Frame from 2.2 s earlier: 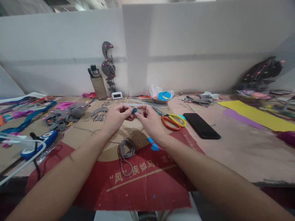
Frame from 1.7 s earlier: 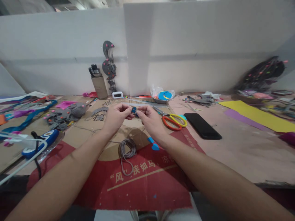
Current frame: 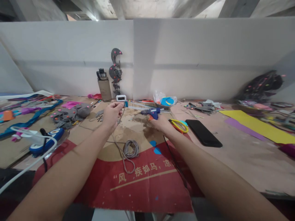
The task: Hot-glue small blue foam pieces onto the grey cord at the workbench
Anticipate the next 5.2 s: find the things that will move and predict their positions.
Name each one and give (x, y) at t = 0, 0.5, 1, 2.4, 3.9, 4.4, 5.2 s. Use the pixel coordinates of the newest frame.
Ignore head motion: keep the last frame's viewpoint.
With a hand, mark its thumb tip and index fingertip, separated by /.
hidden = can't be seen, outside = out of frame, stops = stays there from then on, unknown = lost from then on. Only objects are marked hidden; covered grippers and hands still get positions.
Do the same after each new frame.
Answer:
blue hot glue gun: (152, 114) (147, 107) stops
right hand: (149, 120)/(150, 120) (144, 118)/(142, 113) (143, 118)/(141, 113) (143, 118)/(143, 112) (143, 118)/(143, 110) stops

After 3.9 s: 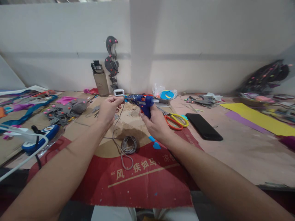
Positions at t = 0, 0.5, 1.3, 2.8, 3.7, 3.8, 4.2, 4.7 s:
small blue foam piece: (126, 98) (125, 100) (126, 98) (136, 104) (138, 107) (139, 107) (142, 107) (135, 105)
left hand: (124, 99)/(123, 102) (124, 99)/(123, 102) (125, 99)/(123, 102) (133, 103)/(133, 105) (137, 104)/(137, 107) (138, 105)/(138, 108) (141, 106)/(141, 105) (135, 103)/(135, 104)
right hand: (141, 113)/(140, 104) (142, 112)/(140, 104) (142, 112)/(140, 104) (137, 107)/(139, 108) (139, 105)/(141, 105) (139, 105)/(139, 105) (142, 105)/(140, 107) (140, 108)/(141, 107)

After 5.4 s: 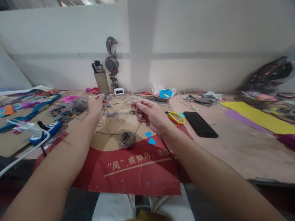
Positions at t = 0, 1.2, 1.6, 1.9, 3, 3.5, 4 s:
small blue foam piece: (105, 96) (136, 108) (136, 110) (136, 111) (127, 105) (126, 103) (123, 101)
scissors with orange and yellow handles: (174, 117) (174, 117) (174, 117) (174, 117) (174, 117) (165, 112) hidden
left hand: (104, 94)/(105, 95) (137, 106)/(135, 109) (136, 108)/(134, 111) (136, 109)/(134, 112) (129, 104)/(127, 106) (127, 101)/(126, 104) (124, 99)/(123, 102)
right hand: (136, 104)/(132, 106) (139, 106)/(138, 106) (138, 109)/(137, 110) (139, 110)/(138, 111) (161, 104)/(156, 105) (168, 118)/(170, 114) unknown

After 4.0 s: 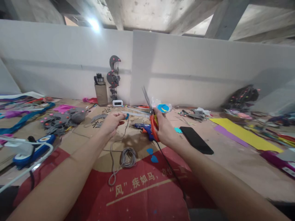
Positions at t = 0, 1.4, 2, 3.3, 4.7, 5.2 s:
scissors with orange and yellow handles: hidden (147, 127) (148, 127) (148, 125) (149, 125) (157, 125)

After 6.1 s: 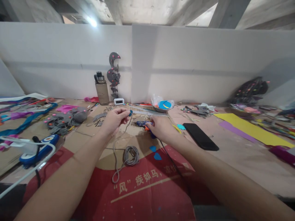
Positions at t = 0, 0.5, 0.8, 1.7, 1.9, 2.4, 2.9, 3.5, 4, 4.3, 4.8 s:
small blue foam piece: (131, 113) (130, 111) (129, 111) (129, 112) (130, 113) (129, 112) (129, 112) (129, 113) (128, 110) (126, 110) (136, 115)
blue hot glue gun: (147, 125) (147, 123) (152, 112) (148, 115) (148, 116) (149, 115) (149, 116) (149, 116) (149, 115) (151, 114) (148, 125)
left hand: (132, 111)/(130, 113) (129, 111)/(129, 111) (129, 111)/(128, 111) (130, 112)/(128, 113) (130, 112)/(129, 114) (131, 112)/(129, 113) (131, 112)/(129, 113) (130, 112)/(128, 113) (129, 111)/(127, 112) (128, 110)/(125, 111) (138, 115)/(135, 116)
right hand: (147, 123)/(150, 124) (149, 128)/(150, 128) (150, 120)/(150, 115) (147, 123)/(145, 115) (146, 123)/(145, 115) (146, 123)/(145, 114) (146, 123)/(145, 113) (146, 123)/(144, 113) (147, 123)/(145, 114) (148, 122)/(147, 119) (148, 120)/(148, 118)

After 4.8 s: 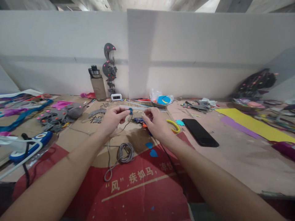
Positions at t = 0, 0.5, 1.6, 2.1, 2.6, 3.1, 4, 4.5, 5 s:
small blue foam piece: (130, 111) (133, 114) (137, 118) (137, 120) (138, 121) (138, 122) (136, 120) (138, 120) (139, 122)
left hand: (132, 111)/(129, 112) (134, 113)/(132, 115) (138, 118)/(137, 118) (138, 118)/(138, 120) (138, 120)/(139, 121) (137, 122)/(137, 122) (133, 118)/(134, 119) (137, 119)/(137, 121) (139, 121)/(139, 122)
right hand: (144, 116)/(144, 113) (137, 119)/(132, 110) (140, 115)/(140, 116) (139, 114)/(139, 117) (140, 115)/(139, 117) (137, 118)/(138, 120) (138, 118)/(138, 119) (140, 117)/(141, 120) (140, 119)/(142, 122)

